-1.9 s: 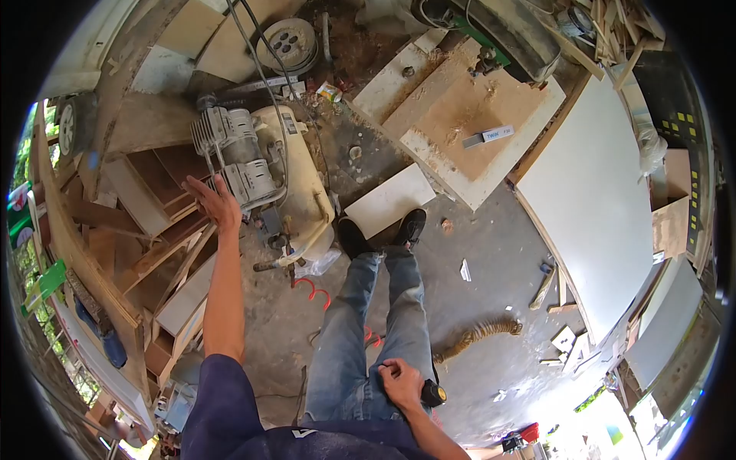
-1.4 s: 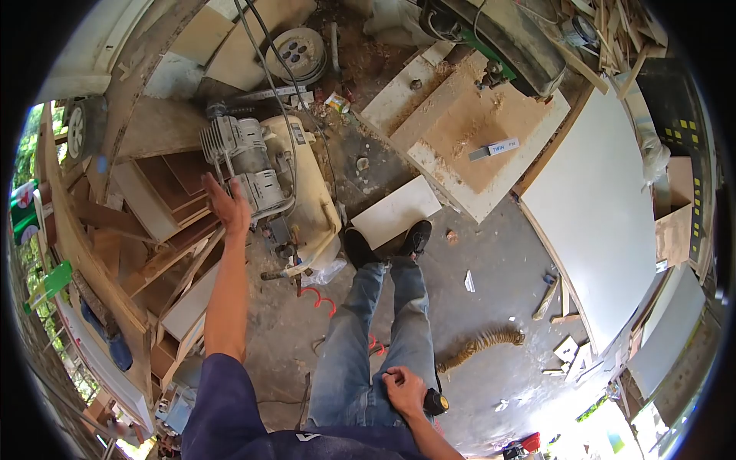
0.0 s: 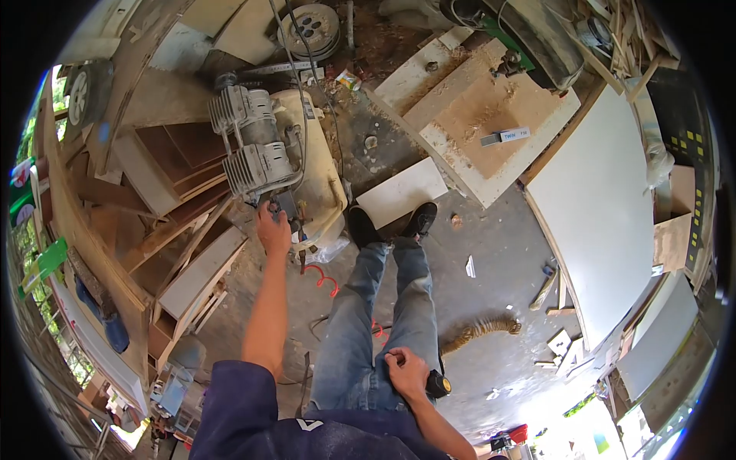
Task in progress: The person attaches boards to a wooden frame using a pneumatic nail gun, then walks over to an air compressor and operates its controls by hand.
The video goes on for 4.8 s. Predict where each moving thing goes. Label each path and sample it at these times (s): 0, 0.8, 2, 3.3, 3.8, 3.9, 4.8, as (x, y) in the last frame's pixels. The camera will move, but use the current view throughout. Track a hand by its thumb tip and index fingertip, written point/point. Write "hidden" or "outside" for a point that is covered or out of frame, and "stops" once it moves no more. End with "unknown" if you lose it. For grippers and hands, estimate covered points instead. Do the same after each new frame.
left hand: (281, 214)/(268, 203) (308, 219)/(301, 215) (314, 210)/(308, 214) (311, 218)/(310, 216) (312, 214)/(314, 215) (316, 214)/(316, 215) (311, 213)/(308, 211)
right hand: (388, 356)/(393, 353) (391, 357)/(396, 355) (392, 359)/(399, 356) (389, 357)/(396, 352) (354, 293)/(358, 284) (339, 270)/(341, 258) (315, 249)/(321, 222)

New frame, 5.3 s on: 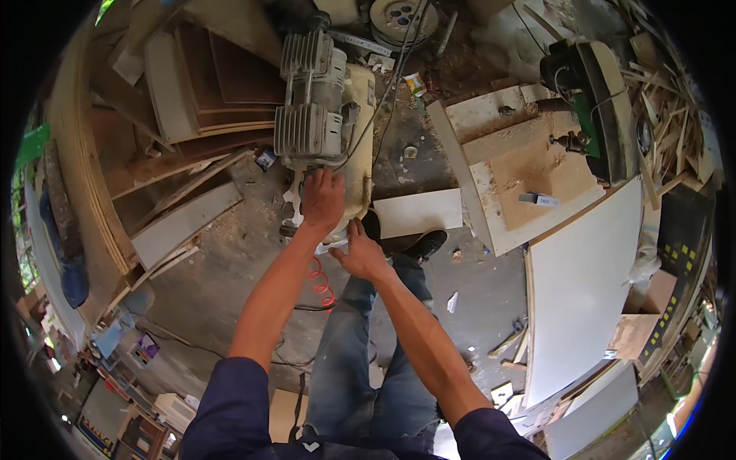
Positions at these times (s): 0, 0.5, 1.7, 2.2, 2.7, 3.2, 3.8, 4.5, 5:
air compressor with cream tank and grey motor: (327, 133) (327, 133) (327, 133) (325, 141) (351, 132) (359, 133) (361, 132) (360, 141) (360, 145)
large crumpled white plastic sheet: hidden hidden hidden hidden hidden (332, 198) (332, 198) (332, 198) (318, 191)
left hand: (338, 192)/(336, 183) (315, 175)/(303, 183) (315, 175)/(302, 183) (314, 174)/(299, 183) (358, 169)/(347, 185) (389, 170)/(376, 187) (343, 249)/(339, 257) (362, 224)/(346, 191) (332, 191)/(333, 181)
right hand: (333, 253)/(353, 220) (339, 262)/(360, 223) (323, 256)/(329, 232) (317, 249)/(318, 241) (375, 239)/(380, 233) (418, 235)/(420, 223) (405, 233)/(407, 214) (370, 226)/(387, 224) (371, 221)/(387, 228)

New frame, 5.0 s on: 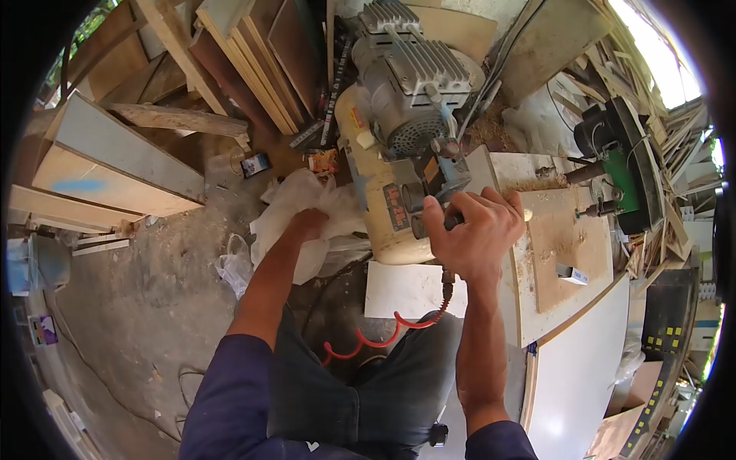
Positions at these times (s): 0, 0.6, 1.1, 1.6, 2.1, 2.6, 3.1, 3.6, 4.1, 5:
large crumpled white plastic sheet: (301, 225) (264, 260) (248, 250) stops
small clear plastic bag: (235, 267) (211, 288) (183, 275) stops
left hand: (319, 233)/(324, 222) (279, 284)/(273, 273) (332, 207)/(323, 214) (365, 196)/(380, 191) unknown
right hand: (435, 201)/(457, 222) (461, 186)/(477, 194) (442, 209)/(457, 222) (444, 214)/(463, 230) (442, 216)/(465, 229) (441, 217)/(459, 225) (442, 218)/(459, 226) (440, 218)/(461, 227) (442, 216)/(460, 226) (437, 223)/(458, 179)

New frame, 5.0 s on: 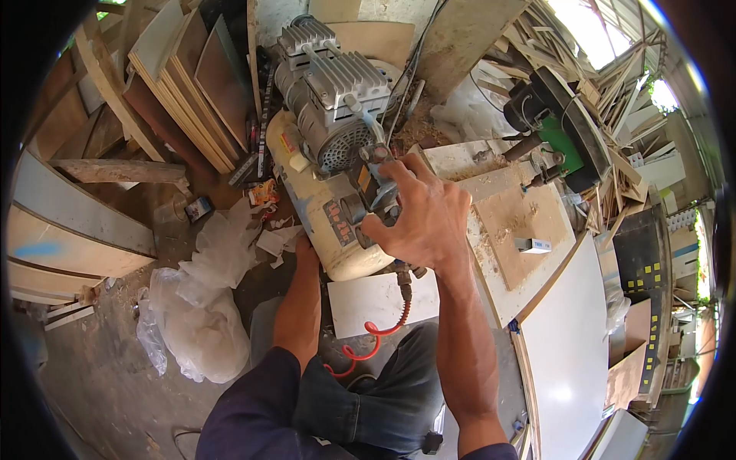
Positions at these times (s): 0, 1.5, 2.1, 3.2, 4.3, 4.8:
air compressor with cream tank and grey motor: (336, 156) (333, 155) (335, 155) (341, 155) (328, 160) (296, 182)
right hand: (379, 221)/(392, 175) (379, 218)/(391, 175) (379, 216)/(390, 174) (380, 216)/(391, 177) (370, 215)/(390, 215) (322, 268)/(347, 265)

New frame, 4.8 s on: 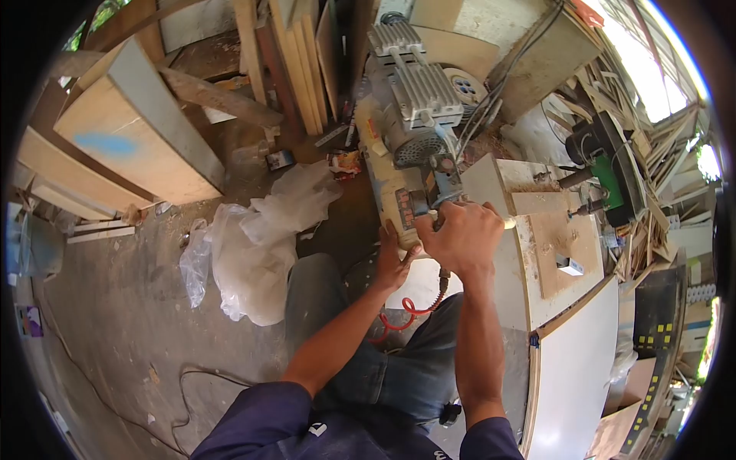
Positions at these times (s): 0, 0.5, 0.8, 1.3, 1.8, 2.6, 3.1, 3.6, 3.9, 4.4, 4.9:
left hand: (422, 250)/(388, 220) (418, 252)/(386, 223) (409, 258)/(382, 229) (408, 258)/(382, 230) (406, 260)/(382, 230) (413, 257)/(383, 228) (416, 255)/(384, 228) (399, 261)/(375, 230) (399, 261)/(375, 230) (410, 258)/(378, 230) (409, 259)/(378, 230)
right hand: (433, 218)/(449, 223) (431, 214)/(449, 222) (405, 237)/(426, 240) (401, 240)/(424, 243) (400, 242)/(424, 243) (415, 243)/(432, 233) (490, 220)/(492, 217) (476, 230)/(473, 244) (478, 228)/(471, 241) (491, 220)/(480, 235) (491, 222)/(480, 237)

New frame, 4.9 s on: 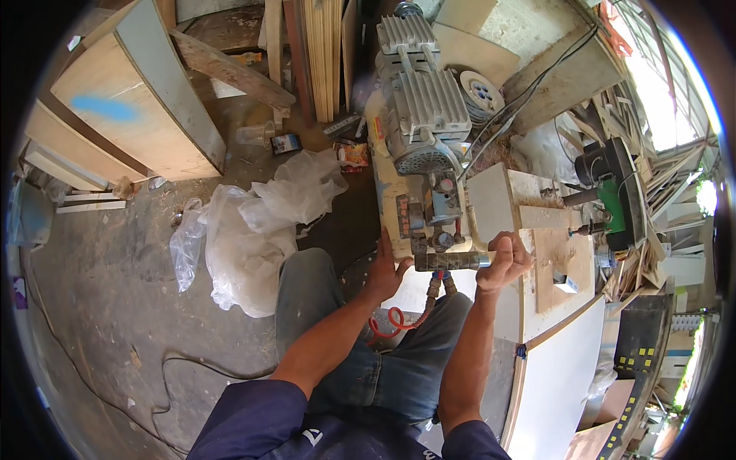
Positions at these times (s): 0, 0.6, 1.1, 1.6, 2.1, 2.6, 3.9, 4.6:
right hand: (508, 237)/(493, 250) (500, 231)/(498, 253) (507, 202)/(510, 233) (506, 199)/(507, 228) (505, 213)/(502, 236) (508, 227)/(509, 250) (503, 237)/(492, 250) (508, 233)/(498, 246)

